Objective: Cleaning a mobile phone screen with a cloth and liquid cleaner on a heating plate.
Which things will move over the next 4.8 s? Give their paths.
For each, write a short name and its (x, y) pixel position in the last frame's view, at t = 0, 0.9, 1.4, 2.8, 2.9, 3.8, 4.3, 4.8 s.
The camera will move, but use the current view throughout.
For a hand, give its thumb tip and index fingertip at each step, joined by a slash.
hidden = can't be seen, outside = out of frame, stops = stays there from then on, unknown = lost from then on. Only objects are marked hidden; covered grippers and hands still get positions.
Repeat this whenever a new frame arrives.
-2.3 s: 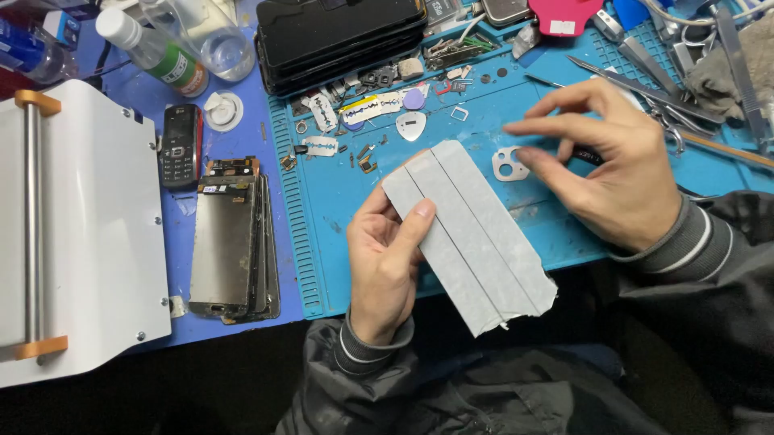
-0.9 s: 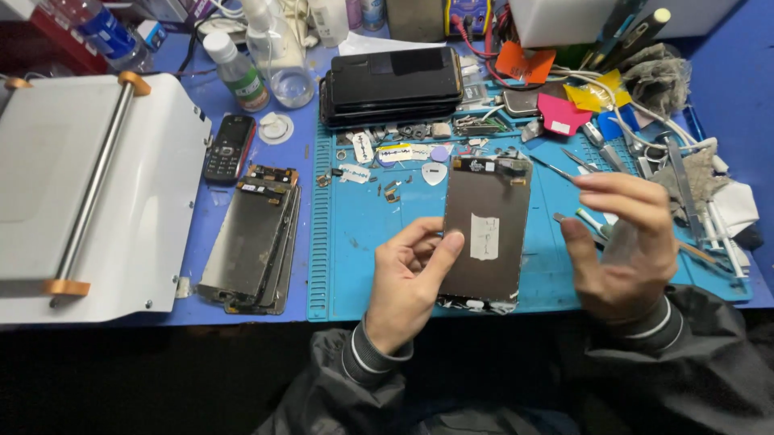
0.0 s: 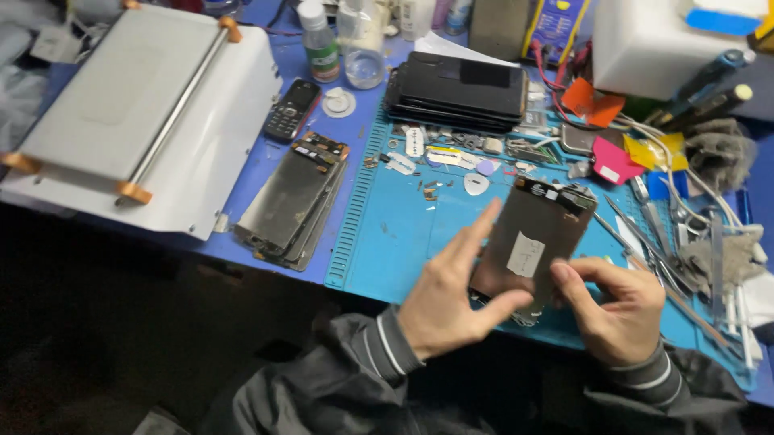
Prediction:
phone screen panel with tape label: (530, 251) (71, 36) (195, 99) (439, 249) (404, 217) stops
dirty grey cleaning cloth: (722, 156) hidden hidden hidden (732, 251) (378, 285) (389, 294) (262, 71)
left hand: (521, 300)/(497, 201) (64, 80)/outside (189, 164)/(44, 34) (429, 290)/(418, 235) (451, 318)/(432, 237) (368, 300)/(359, 259) (357, 274)/(370, 233) (27, 213)/outside
right hand: (558, 273)/(556, 274) (540, 265)/(535, 252) (533, 267)/(530, 253) unknown

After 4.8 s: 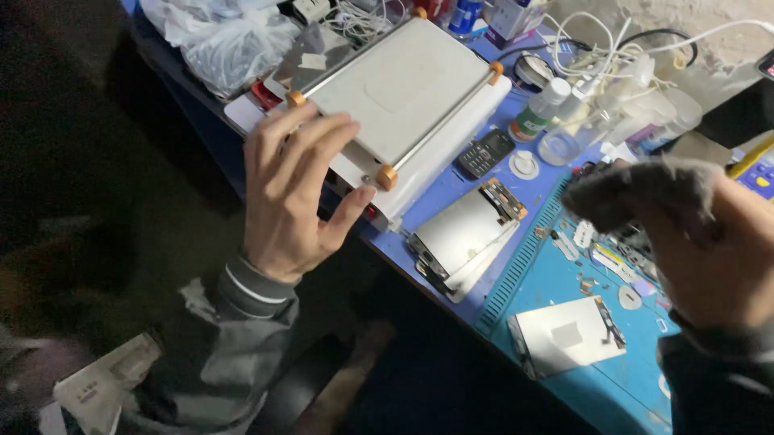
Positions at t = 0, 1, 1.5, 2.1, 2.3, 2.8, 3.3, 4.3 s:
dirty grey cleaning cloth: (641, 193) (459, 36) (403, 76) outside (371, 47) (385, 13) outside (450, 46)
left hand: (382, 191)/(365, 133) (365, 145)/(359, 101) (371, 144)/(358, 103) (375, 144)/(364, 103) (378, 142)/(362, 108) (376, 141)/(361, 96) (377, 143)/(363, 98) (378, 149)/(357, 90)
right hand: (626, 189)/(635, 178) (491, 50)/(483, 50) (445, 88)/(436, 87) (407, 45)/(403, 45) (399, 64)/(381, 62) (402, 28)/(402, 35) outside (472, 70)/(460, 54)

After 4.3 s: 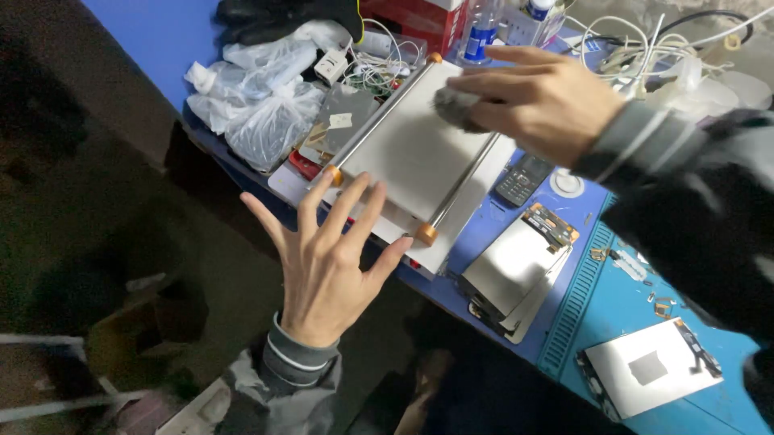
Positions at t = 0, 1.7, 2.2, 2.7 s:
dirty grey cleaning cloth: (460, 108) hidden hidden outside
left hand: (412, 237)/(378, 183) (505, 308)/(504, 300) (627, 408)/(555, 350) (630, 404)/(606, 391)

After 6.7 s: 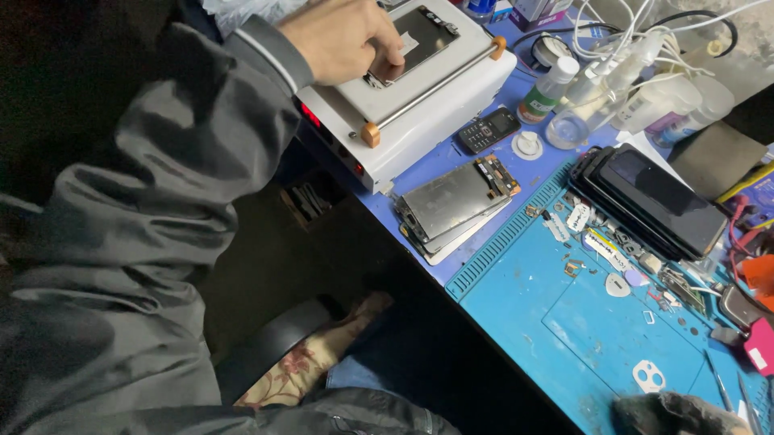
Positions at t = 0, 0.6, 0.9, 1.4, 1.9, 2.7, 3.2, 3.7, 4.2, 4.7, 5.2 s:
phone screen panel with tape label: (411, 43) (415, 48) (416, 55) (421, 35) (397, 73) stops
dirty grey cleaning cloth: (665, 414) (336, 202) (344, 194) (330, 262) (510, 312) (450, 84) (428, 351) (354, 375) (301, 271) (307, 247) (322, 256)
left hand: (363, 48)/(392, 65) (380, 49)/(397, 69) (388, 50)/(397, 74) (373, 48)/(395, 70) (287, 287)/(281, 253) (292, 373)/(300, 333) (253, 353)/(256, 316) (224, 370)/(233, 334) (208, 309)/(205, 309) (306, 274)/(317, 259) (311, 251)/(318, 254)
right hand: (725, 406)/(716, 379) (346, 217)/(344, 198) (350, 191)/(355, 180) (346, 277)/(341, 257) (503, 331)/(518, 292) (435, 118)/(437, 119) (444, 344)/(429, 339) (370, 376)/(357, 371) (313, 264)/(311, 273) (304, 234)/(308, 225) (320, 249)/(322, 250)

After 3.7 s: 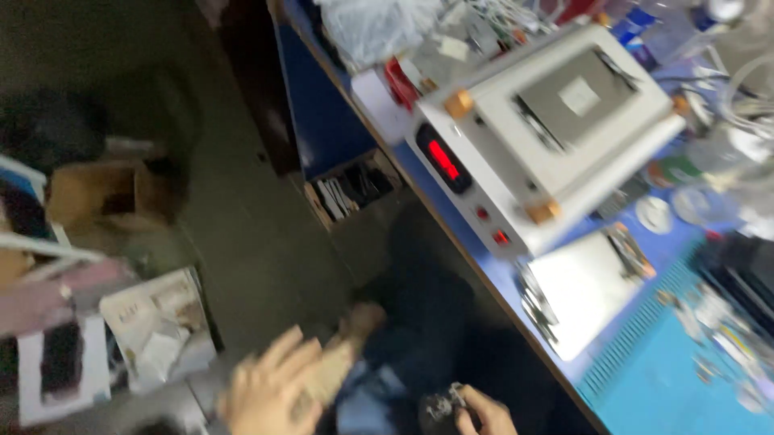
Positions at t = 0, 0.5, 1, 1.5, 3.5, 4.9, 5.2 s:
dirty grey cleaning cloth: (443, 408) (398, 301) (399, 273) (402, 278) (431, 44) (405, 53) (381, 224)
clear spray bottle: (720, 196) (720, 196) (720, 196) (720, 196) (553, 153) (575, 124) (624, 133)
left hand: (315, 399)/(320, 360) (288, 330)/(286, 330) (388, 297)/(396, 280) (383, 268)/(385, 269) (397, 68)/(421, 54) (367, 71)/(397, 59) (348, 197)/(365, 200)
right hand: (461, 412)/(446, 404) (412, 295)/(407, 303) (416, 269)/(419, 259) (419, 279)/(418, 278) (577, 115)/(616, 74) (596, 115)/(564, 140) unknown

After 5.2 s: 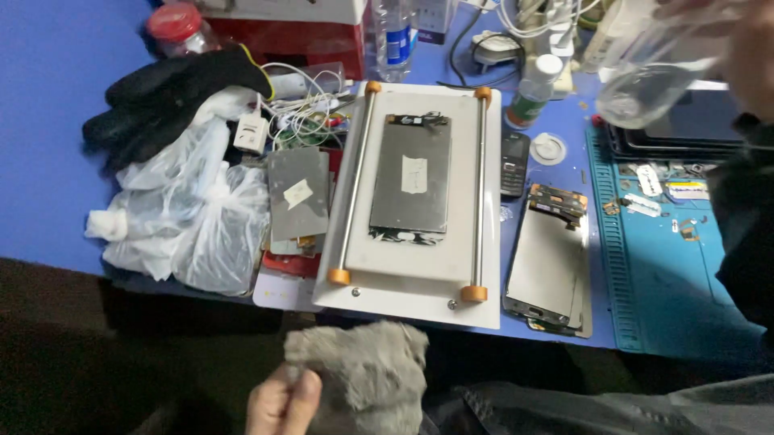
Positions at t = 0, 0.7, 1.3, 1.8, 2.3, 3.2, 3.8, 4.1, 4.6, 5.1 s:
dirty grey cleaning cloth: (363, 375) (380, 378) (420, 316) (421, 307) (475, 305) (542, 241) (470, 279) (519, 215) (534, 228) (422, 266)
clear spray bottle: (527, 211) (510, 154) stops
left hand: (310, 383)/(326, 360) (385, 384)/(386, 340) (334, 294)/(335, 236) (360, 281)/(359, 263) (424, 285)/(433, 260) (384, 300)/(369, 272) (375, 308)/(366, 257) (377, 311)/(368, 258) (367, 318)/(357, 263) (372, 311)/(351, 249)

